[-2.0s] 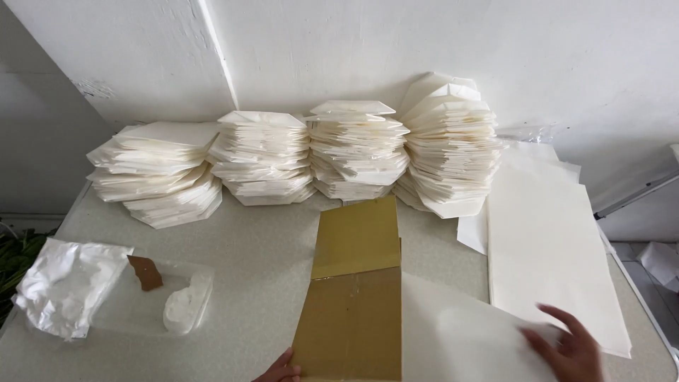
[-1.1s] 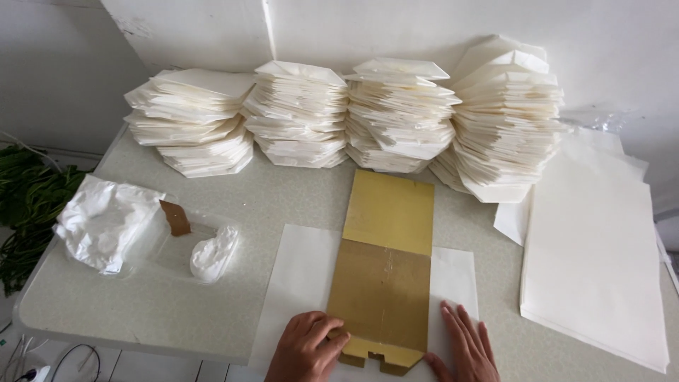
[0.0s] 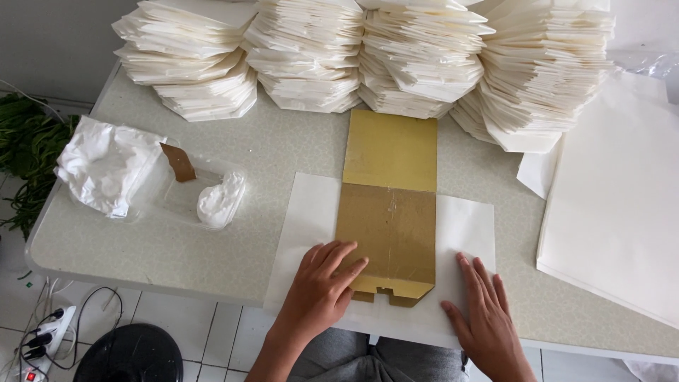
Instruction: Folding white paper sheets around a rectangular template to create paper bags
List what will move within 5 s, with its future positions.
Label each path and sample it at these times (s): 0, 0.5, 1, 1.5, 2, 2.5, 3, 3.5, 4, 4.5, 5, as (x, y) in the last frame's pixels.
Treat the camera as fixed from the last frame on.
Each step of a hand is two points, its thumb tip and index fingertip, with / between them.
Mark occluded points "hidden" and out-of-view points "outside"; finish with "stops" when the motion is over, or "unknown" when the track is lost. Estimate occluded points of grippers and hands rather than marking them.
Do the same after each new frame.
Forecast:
white paper sheet: (454, 255) (451, 238) (445, 234) stops
left hand: (349, 279)/(363, 263) (340, 282)/(363, 254) (341, 288)/(344, 237) (333, 284)/(345, 233) (342, 290)/(348, 239) (346, 301)/(351, 243) (341, 298)/(348, 243) (340, 299)/(346, 236) (340, 301)/(346, 237) (345, 295)/(346, 239) (349, 290)/(346, 238)
right hand: (445, 303)/(460, 257) (430, 284)/(438, 247) (429, 282)/(434, 243) (426, 285)/(434, 246) (423, 286)/(437, 244) (424, 284)/(433, 242) (395, 308)/(416, 243) (418, 291)/(392, 272) (408, 303)/(398, 261) (395, 307)/(428, 237) (406, 296)/(432, 233)

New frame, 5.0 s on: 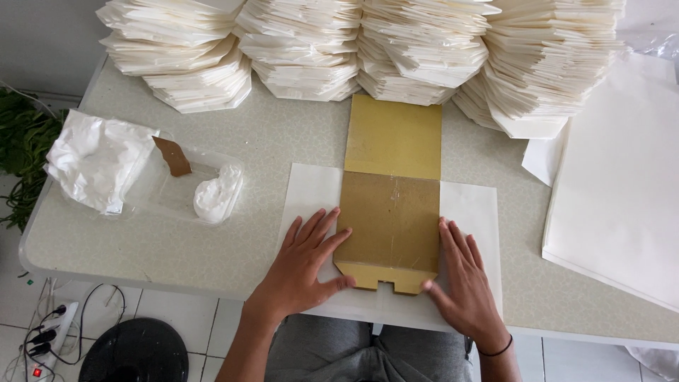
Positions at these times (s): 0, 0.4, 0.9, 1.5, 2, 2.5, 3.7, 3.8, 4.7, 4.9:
white paper sheet: (463, 222) (463, 222) (463, 222) (463, 222) (462, 235) (473, 241) (460, 259) (462, 262) (411, 250) (405, 251)
right hand: (414, 287)/(440, 222) (411, 278)/(439, 224) (412, 278)/(439, 224) (465, 266)/(516, 242) (476, 260)/(515, 240) (472, 253)/(511, 235) (466, 223)/(471, 192) (453, 215)/(459, 181) (392, 230)/(414, 186) (391, 238)/(411, 192)

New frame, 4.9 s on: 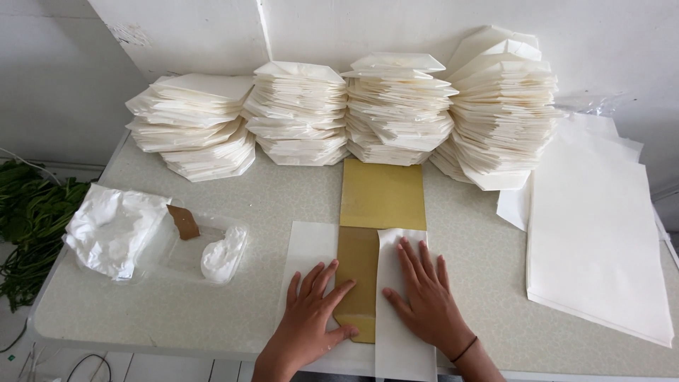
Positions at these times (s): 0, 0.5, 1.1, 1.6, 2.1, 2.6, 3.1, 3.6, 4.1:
left hand: (356, 329)/(354, 283) (356, 329)/(352, 284) (364, 345)/(371, 298) (365, 346)/(370, 310) (365, 344)/(368, 310) (363, 346)/(368, 313) (362, 331)/(382, 315) (358, 333)/(382, 314) (353, 330)/(381, 313)
right hand: (385, 288)/(400, 243) (369, 299)/(373, 254) outside/(393, 341) (393, 381)/(390, 364) outside/(401, 346) (387, 282)/(385, 236) (377, 309)/(370, 263) (417, 317)/(422, 264) (425, 337)/(424, 284)

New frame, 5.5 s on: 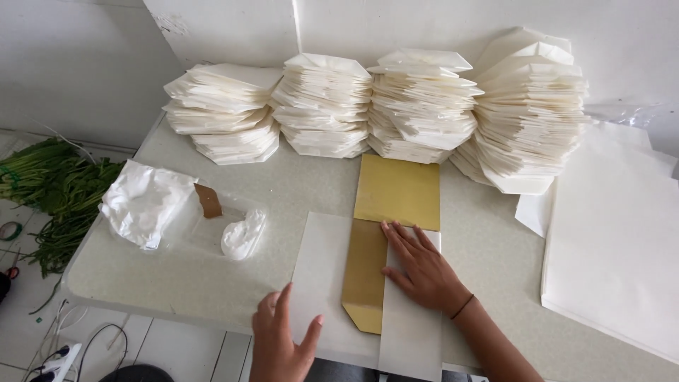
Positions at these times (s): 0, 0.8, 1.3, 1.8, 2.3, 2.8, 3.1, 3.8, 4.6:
white paper sheet: (393, 297) (364, 286) (386, 288) stops
left hand: (318, 318)/(290, 285) (335, 305)/(344, 281) (367, 272)/(366, 239) (384, 292)/(384, 250) (373, 335)/(387, 316) (367, 347)/(381, 332) (366, 355)/(380, 333) (382, 348)/(389, 335) (384, 359)/(395, 344)
right hand: (383, 268)/(384, 225) (384, 268)/(384, 225) (402, 256)/(402, 221) (402, 252)/(404, 217) (400, 250)/(401, 217) (395, 253)/(401, 217) (395, 254)/(401, 216) stops

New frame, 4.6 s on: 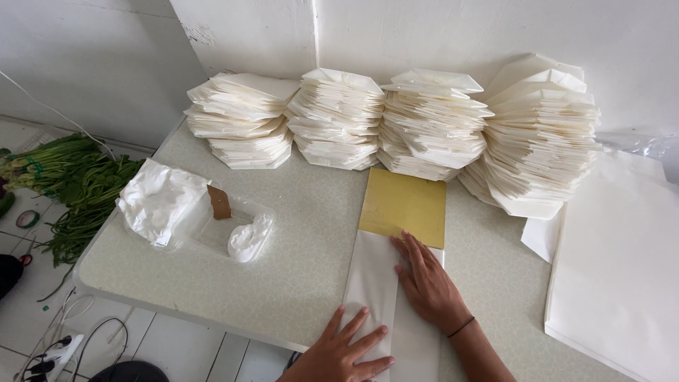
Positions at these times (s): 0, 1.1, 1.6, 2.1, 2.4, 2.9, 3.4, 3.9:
left hand: (382, 375)/(394, 360) (381, 291)/(393, 255) (383, 369)/(405, 322) (354, 364)/(379, 333) (356, 278)/(370, 244) (328, 374)/(357, 338) (336, 368)/(347, 364) (360, 316)/(374, 287)

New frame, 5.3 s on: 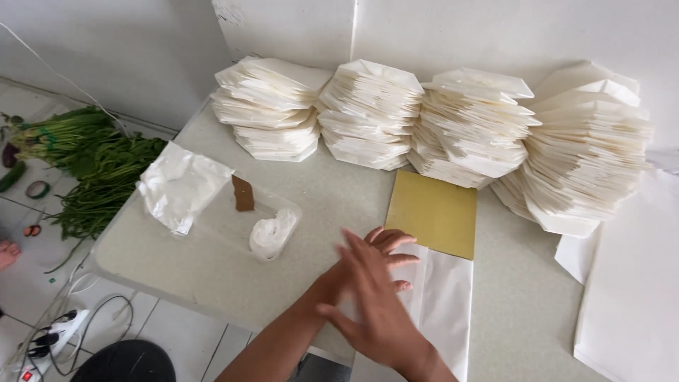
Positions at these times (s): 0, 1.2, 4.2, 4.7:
left hand: (404, 283)/(417, 258) (377, 216)/(399, 208) unknown
right hand: (317, 307)/(332, 246) outside/(454, 336) (259, 238)/(263, 230) (457, 259)/(426, 248)

